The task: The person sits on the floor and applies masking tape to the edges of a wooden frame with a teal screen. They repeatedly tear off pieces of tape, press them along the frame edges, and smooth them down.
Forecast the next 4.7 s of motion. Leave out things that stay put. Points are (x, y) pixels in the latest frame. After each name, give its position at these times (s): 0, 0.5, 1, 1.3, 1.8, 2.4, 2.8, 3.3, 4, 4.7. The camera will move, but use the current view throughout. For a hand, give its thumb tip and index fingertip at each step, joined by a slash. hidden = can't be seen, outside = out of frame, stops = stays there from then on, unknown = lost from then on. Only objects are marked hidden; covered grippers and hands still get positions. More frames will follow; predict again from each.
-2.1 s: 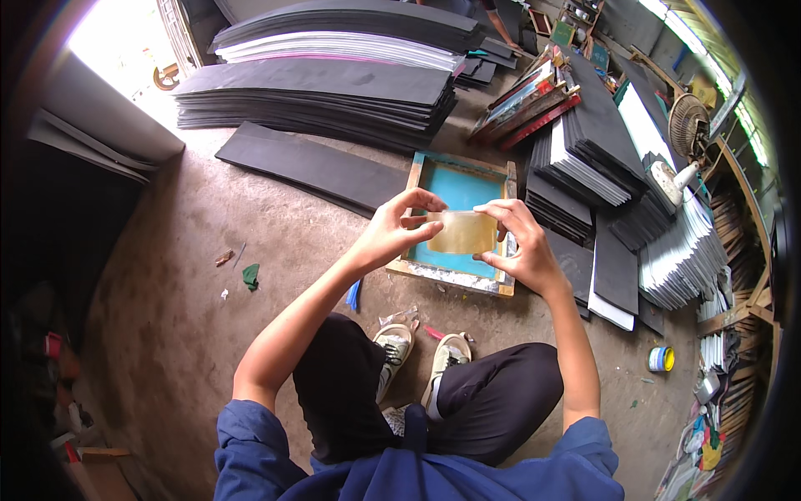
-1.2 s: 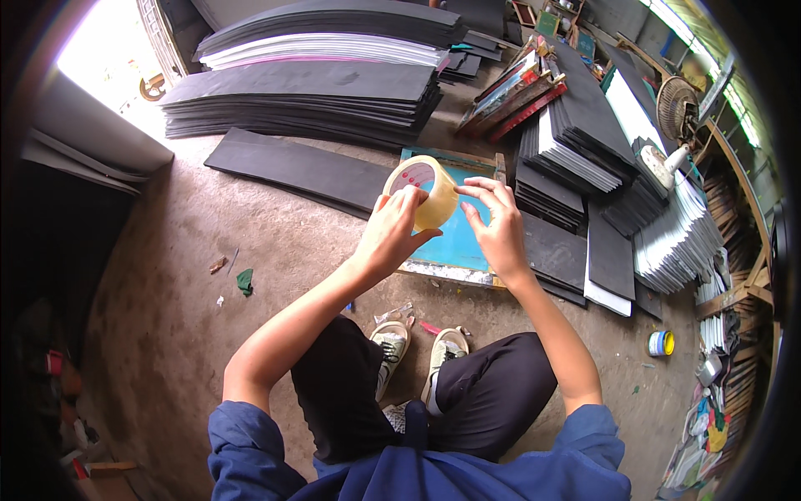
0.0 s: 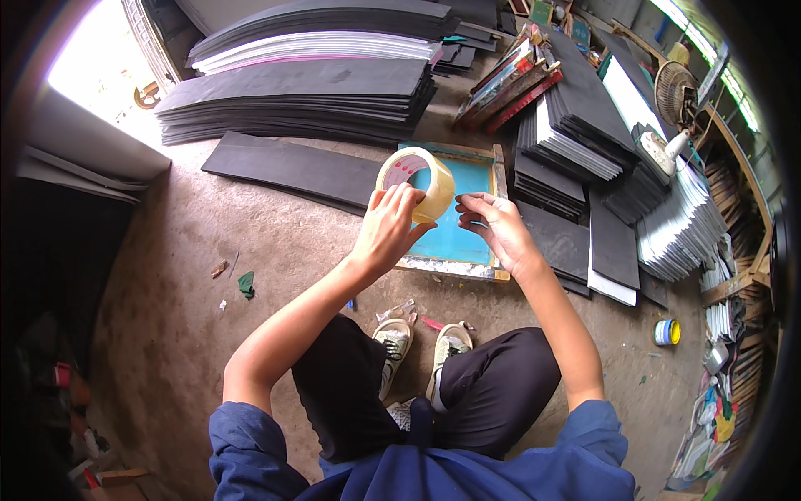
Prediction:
roll of clear yellowish tape: (416, 184) (420, 185) (421, 187) (412, 194) (420, 203) (423, 211) (419, 220) (361, 261) (342, 252) (339, 252)
strip of clear tape: hidden hidden hidden hidden hidden (442, 186) (456, 187) (456, 213) (432, 269) (432, 270)
left hand: (433, 227)/(420, 197) (435, 228)/(425, 200) (438, 230)/(426, 198) (434, 218)/(403, 182) (446, 230)/(415, 186) (440, 224)/(417, 202) (421, 231)/(412, 221) (375, 255)/(361, 256) (350, 245)/(332, 247) (348, 245)/(330, 246)
right hand: (467, 198)/(459, 201) (469, 198)/(458, 200) (457, 204)/(460, 203) (439, 211)/(446, 207) (445, 203)/(459, 186) (448, 186)/(456, 185) (467, 172)/(474, 171) (542, 172)/(543, 173) (504, 277)/(508, 275) (495, 282)/(529, 283)

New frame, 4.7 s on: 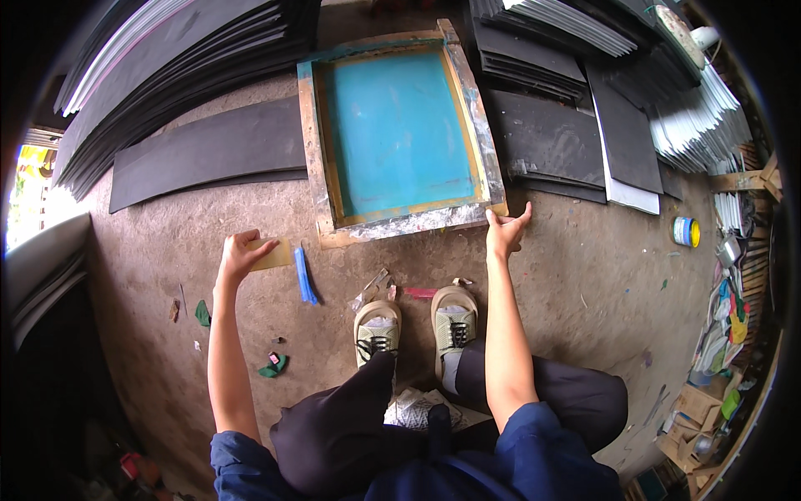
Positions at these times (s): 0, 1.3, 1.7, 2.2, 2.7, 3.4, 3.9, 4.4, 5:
roll of clear yellowish tape: (269, 256) (282, 258) (288, 255) (291, 249) (293, 252) (292, 249) (291, 250) (293, 247) (255, 261)
blue utility knife: (304, 276) (304, 276) (304, 276) (304, 276) (307, 276) (343, 259) (346, 257) (360, 294) (352, 214)
left hand: (275, 242)/(255, 251) (293, 242)/(274, 246) (302, 241)/(282, 239) (292, 250)/(278, 245) (295, 247)/(282, 243) (293, 237)/(283, 238) (291, 238)/(282, 240) (291, 239)/(280, 239) (252, 258)/(243, 260)
right hand: (488, 213)/(532, 205) (469, 214)/(494, 197) (354, 259)/(339, 227) (322, 290)/(330, 281) (320, 287)/(327, 273) (344, 260)/(357, 262) (345, 259)/(358, 261) (355, 291)/(366, 290) (347, 228)/(363, 217)

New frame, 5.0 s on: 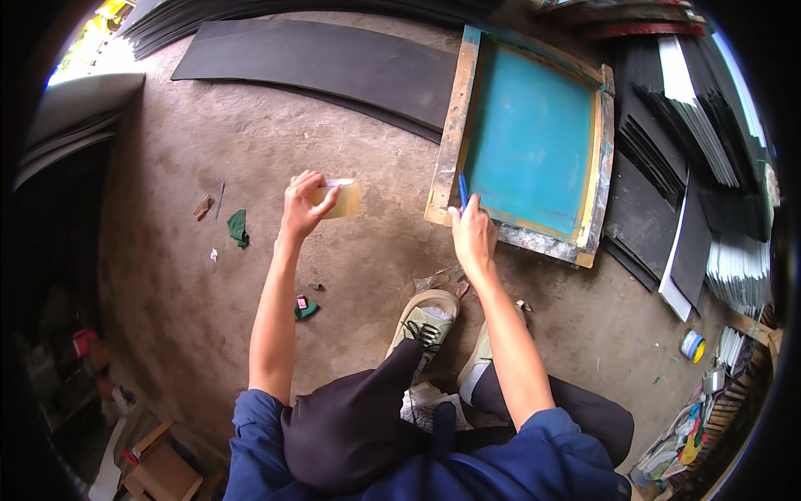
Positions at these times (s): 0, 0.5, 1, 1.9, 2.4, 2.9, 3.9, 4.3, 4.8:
roll of clear yellowish tape: (337, 198) (363, 207) stops
blue utility knife: (464, 198) (414, 235) (422, 254) stops
strip of clear tape: (507, 234) (507, 234) (510, 231) (518, 237) (524, 251) (553, 241) (611, 241) (578, 205) (548, 201)
left hand: (338, 193)/(324, 191) (378, 228)/(372, 214) (446, 212)/(445, 201) (446, 225)/(445, 217) (459, 248)/(462, 239) (455, 217)/(451, 201) (476, 196)/(461, 173) (465, 147)/(460, 162) (462, 143)/(456, 151)
right hand: (449, 208)/(467, 205) (406, 255)/(422, 242) (580, 243)/(580, 234) (580, 258)/(584, 255) (581, 272)/(583, 270) (631, 258)/(636, 256) (694, 257)/(691, 252) (670, 228)/(668, 228) (636, 218)/(633, 218)

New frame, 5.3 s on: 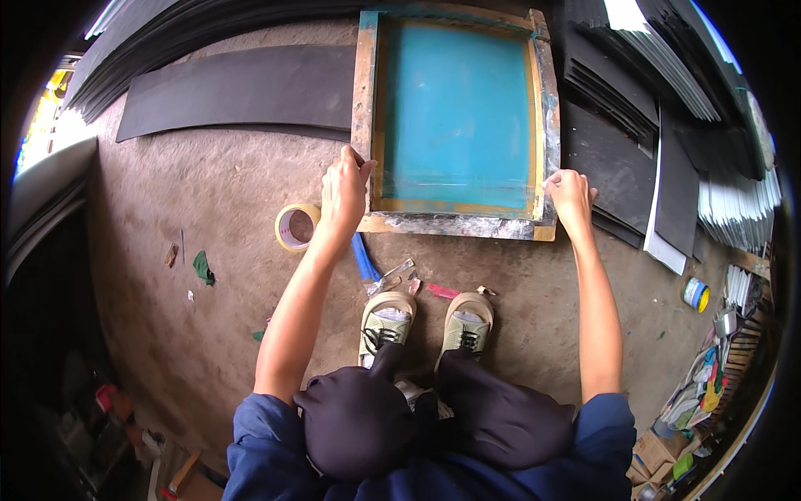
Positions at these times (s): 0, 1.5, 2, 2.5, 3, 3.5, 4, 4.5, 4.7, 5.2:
strip of clear tape: (459, 183) (455, 205) (452, 205) (451, 206) (457, 208) (460, 209) (453, 210) (455, 208) (463, 212) (458, 218)
left hand: (370, 163)/(356, 166) (369, 189)/(368, 183) (368, 194)/(366, 186) (371, 202)/(371, 186) (370, 196)/(368, 180) (405, 216)/(409, 180) (386, 219)/(426, 192) (371, 232)/(403, 189) (371, 228)/(384, 194) (367, 222)/(368, 216)
right hand: (549, 184)/(552, 184) (537, 210)/(534, 184) (533, 214)/(530, 188) (532, 215)/(528, 189) (530, 207)/(535, 194) (523, 242)/(522, 210) (459, 237)/(451, 209) (533, 241)/(527, 213) (549, 238)/(551, 220) (546, 231)/(547, 226)

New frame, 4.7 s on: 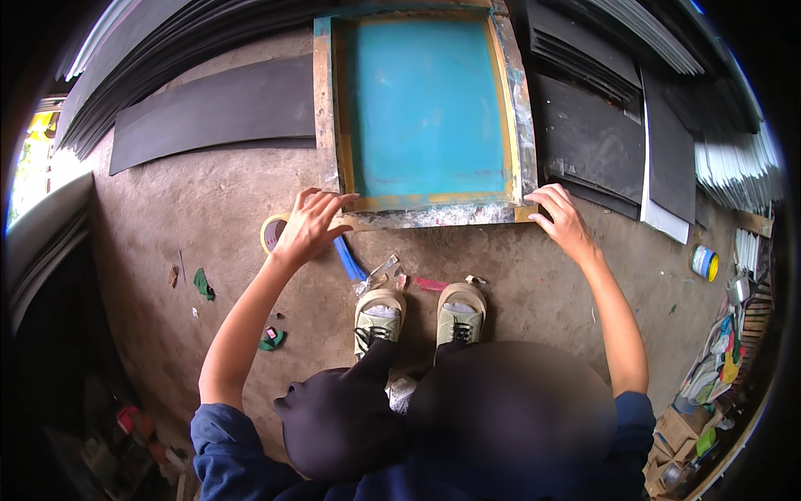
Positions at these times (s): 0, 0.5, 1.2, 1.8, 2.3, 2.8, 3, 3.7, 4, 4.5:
left hand: (348, 228)/(355, 193) (343, 223)/(343, 217) (341, 239)/(353, 228) (398, 240)/(403, 202) (377, 235)/(330, 212) (346, 217)/(330, 199) (343, 218)/(329, 199) (378, 235)/(375, 203) (410, 231)/(405, 205) (372, 234)/(371, 205)
right hand: (534, 219)/(533, 199) (529, 212)/(529, 206) (526, 226)/(520, 218) (451, 221)/(442, 195) (494, 232)/(507, 203) (376, 232)/(365, 203) (364, 231)/(354, 206) (493, 219)/(487, 196) (447, 218)/(440, 200) (508, 215)/(502, 198)

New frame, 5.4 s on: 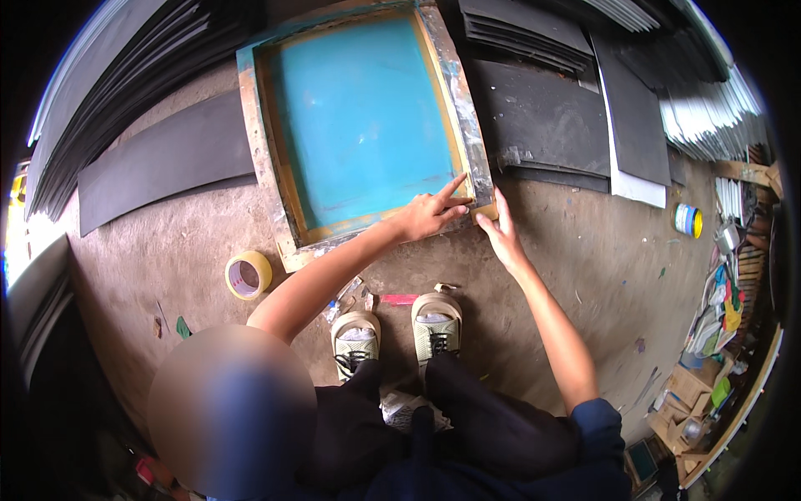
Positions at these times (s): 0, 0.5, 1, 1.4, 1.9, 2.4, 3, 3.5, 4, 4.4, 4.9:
wooden frame with teal screen: (363, 128) (363, 128) (363, 128) (353, 122) (390, 138) (342, 88) (356, 141) (343, 160) (325, 138) (334, 136) (317, 139)
left hand: (465, 213)/(464, 172) (435, 244)/(440, 202) (329, 279)/(292, 243) (298, 211)/(278, 208) (279, 207)/(297, 214) (383, 164)/(407, 149) (276, 232)/(314, 207) (189, 239)/(204, 256) (235, 237)/(244, 243) (261, 236)/(246, 242) (272, 286)/(252, 271)
right hand: (472, 214)/(491, 182) (465, 196)/(483, 179) (393, 241)/(390, 207) (369, 236)/(344, 219) (413, 300)/(372, 252) (456, 212)/(477, 159) (572, 262)/(557, 204) (577, 199)/(549, 181) (484, 161)/(492, 146) (476, 167)/(500, 137) (335, 212)/(313, 192)

